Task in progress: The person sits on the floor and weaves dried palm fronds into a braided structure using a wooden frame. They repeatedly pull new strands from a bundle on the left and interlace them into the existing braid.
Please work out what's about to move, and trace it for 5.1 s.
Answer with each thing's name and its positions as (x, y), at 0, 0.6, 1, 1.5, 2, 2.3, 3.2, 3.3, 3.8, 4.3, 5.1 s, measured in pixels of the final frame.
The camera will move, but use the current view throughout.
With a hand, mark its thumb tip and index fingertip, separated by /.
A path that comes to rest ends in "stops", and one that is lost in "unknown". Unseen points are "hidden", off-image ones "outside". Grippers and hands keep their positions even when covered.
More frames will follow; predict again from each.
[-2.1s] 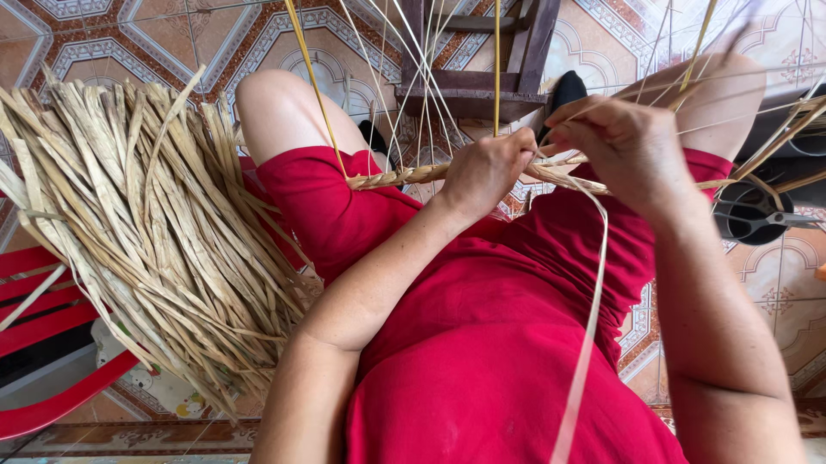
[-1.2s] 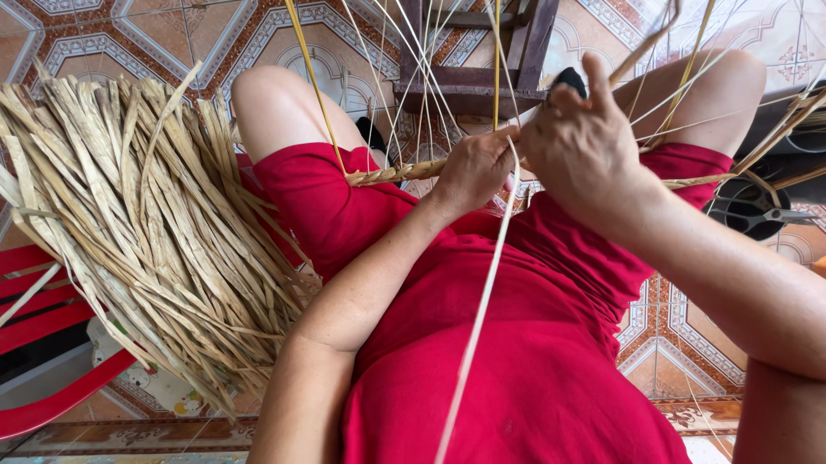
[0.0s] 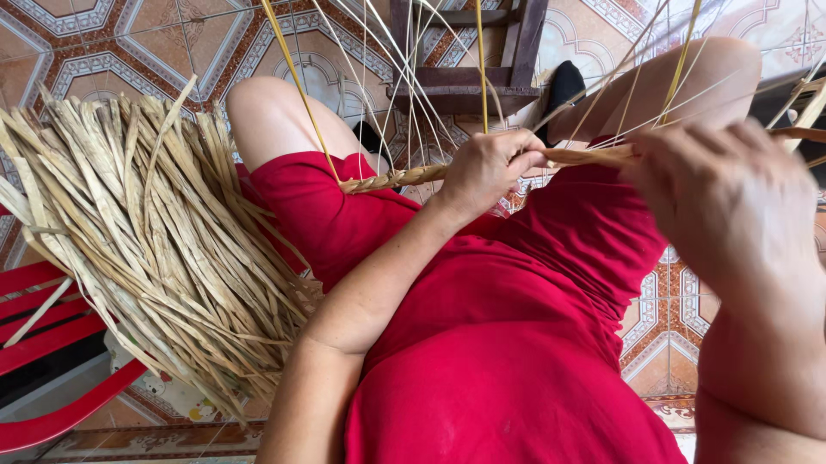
pale dried palm strand: hidden hidden hidden hidden hidden hidden hidden hidden hidden (701, 176) (726, 134)
left hand: (545, 152)/(543, 145) (538, 152)/(536, 147) (539, 153)/(537, 150) (552, 155)/(548, 147) (552, 123)/(556, 142) (529, 143)/(511, 138) (548, 140)/(546, 133) (544, 130)/(547, 127) (558, 164)/(552, 137) (579, 169)/(591, 146) (576, 149)/(572, 148)
right hand: (631, 183)/(642, 159) (601, 167)/(599, 145) (613, 126)/(619, 129) (602, 103)/(579, 105) (588, 167)/(605, 164) (600, 167)/(612, 164) (588, 151)/(568, 148) (586, 148)/(570, 151) (585, 141)/(604, 143) (640, 168)/(647, 167) (666, 140)/(662, 136)

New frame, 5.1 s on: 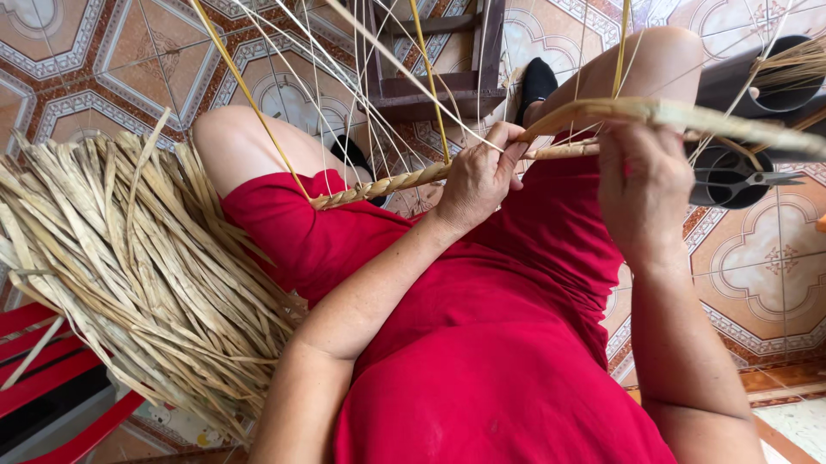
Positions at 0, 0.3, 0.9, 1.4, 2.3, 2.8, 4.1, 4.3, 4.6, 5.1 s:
pale dried palm strand: (658, 113) (627, 133) (618, 135) (625, 115) (676, 102) (723, 156) (607, 155) (690, 152) (683, 157) (616, 163)
left hand: (527, 143)/(524, 143) (527, 148)/(528, 139) (526, 146)/(527, 141) (527, 146)/(527, 139) (535, 126)/(538, 126) (551, 120)/(552, 130) (567, 152)/(565, 140) (556, 129)/(553, 134) (550, 127)/(551, 124) (579, 125)/(585, 124)
right hand: (604, 125)/(601, 122) (572, 141)/(577, 145) (568, 150)/(573, 151) (594, 122)/(585, 125) (616, 130)/(602, 139) (580, 144)/(602, 129) (615, 118)/(619, 120) (584, 131)/(583, 136) (581, 116)/(576, 116) (594, 144)/(610, 129)

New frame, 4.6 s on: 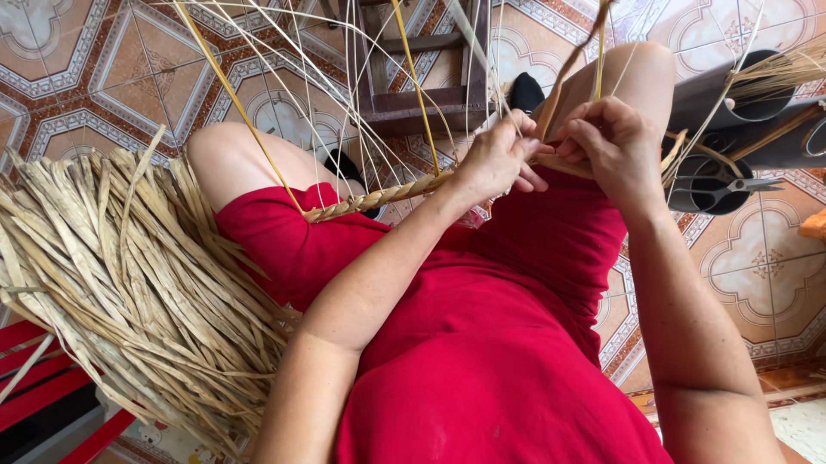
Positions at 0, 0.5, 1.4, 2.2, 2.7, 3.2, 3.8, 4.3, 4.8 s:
pale dried palm strand: (665, 162) (601, 169) (674, 169) (624, 82) (626, 75) (707, 100) (703, 110) (691, 109) (689, 121)
left hand: (537, 135)/(538, 132) (565, 133)/(570, 132) (562, 140)/(555, 130) (564, 144)/(558, 138) (566, 120)/(567, 117) (574, 123)/(573, 129) (580, 135)/(577, 130) (556, 135)/(551, 133) (581, 153)/(574, 147)
right hand: (567, 124)/(562, 124) (580, 151)/(594, 136) (617, 166)/(626, 162) (623, 89)/(625, 93) (627, 120)/(621, 119) (596, 145)/(596, 136) (587, 134)/(606, 113) (583, 142)/(587, 109) (585, 149)/(584, 103)

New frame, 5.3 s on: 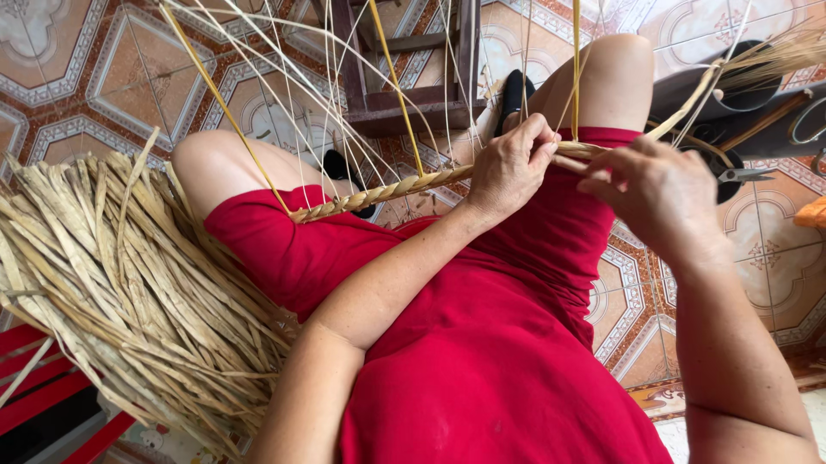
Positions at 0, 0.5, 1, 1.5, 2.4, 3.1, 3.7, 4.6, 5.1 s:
pale dried palm strand: (671, 124) (671, 126) (672, 127) hidden hidden hidden (600, 159) (592, 92) (554, 56)
left hand: (556, 140)/(544, 141) (554, 142)/(557, 133) (562, 134)/(545, 132) (558, 141)/(553, 127) (565, 166)/(569, 132) (579, 165)/(560, 132) (564, 138)/(553, 143) (548, 146)/(556, 133) (574, 97)/(570, 97)
right hand: (589, 183)/(600, 165) (592, 145)/(607, 150) (570, 112)/(583, 100) (589, 110)/(566, 70) (592, 149)/(595, 141) (562, 154)/(566, 145) (606, 168)/(606, 151) (592, 139)/(596, 107) (576, 150)/(565, 112)

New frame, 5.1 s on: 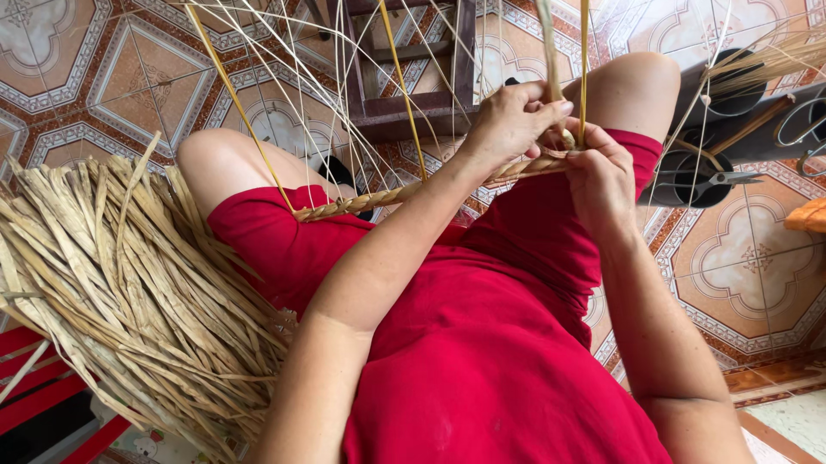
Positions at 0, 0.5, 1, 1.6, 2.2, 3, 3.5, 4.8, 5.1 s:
yellow weaving frame with strings and braid: (422, 170) (424, 173) (427, 170) (426, 167) (425, 169) (424, 167) (435, 172) (434, 162) (366, 187)
pale dried palm strand: (551, 62) (440, 102) (433, 114) (424, 104) (421, 114) (419, 155) (517, 181) stops
long golden dried palm strand: hidden hidden hidden hidden hidden hidden hidden outside (246, 283)
left hand: (571, 102)/(566, 102) (530, 133)/(533, 133) (534, 171)/(513, 151) (523, 105)/(526, 108) (521, 137)/(530, 116) (558, 125)/(556, 121) (498, 216)/(478, 197) outside (194, 329)/(188, 303)
right hand: (573, 153)/(561, 116) (579, 150)/(584, 114) (570, 151)/(570, 131) (570, 145)/(570, 133) (562, 129)/(565, 123) (555, 134)/(559, 129) (556, 137)/(561, 132) (568, 117)/(561, 113) (425, 222)/(409, 183)

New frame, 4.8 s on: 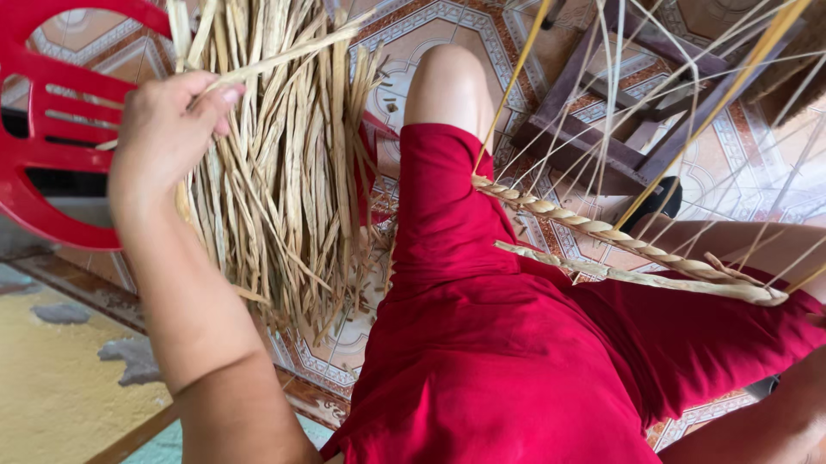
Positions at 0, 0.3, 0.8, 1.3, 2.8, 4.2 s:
yellow weaving frame with strings and braid: (622, 222) (618, 213) (618, 213) (643, 243) (645, 238) (635, 231)
pale dried palm strand: (639, 277) (639, 277) (576, 266) (517, 256) (524, 261) (731, 193)
long golden dried palm strand: (252, 70) (525, 225) (547, 249) (568, 249) (545, 254) (442, 257)
left hand: (229, 94)/(230, 103) (452, 224)/(470, 201) (698, 310)/(721, 284) (803, 323)/(808, 317) (752, 326)/(789, 315) (753, 294)/(726, 297)
right hand: (814, 296)/(807, 287) (696, 299)/(705, 255) (760, 312)/(741, 300) outside outside (807, 307)/(819, 303)

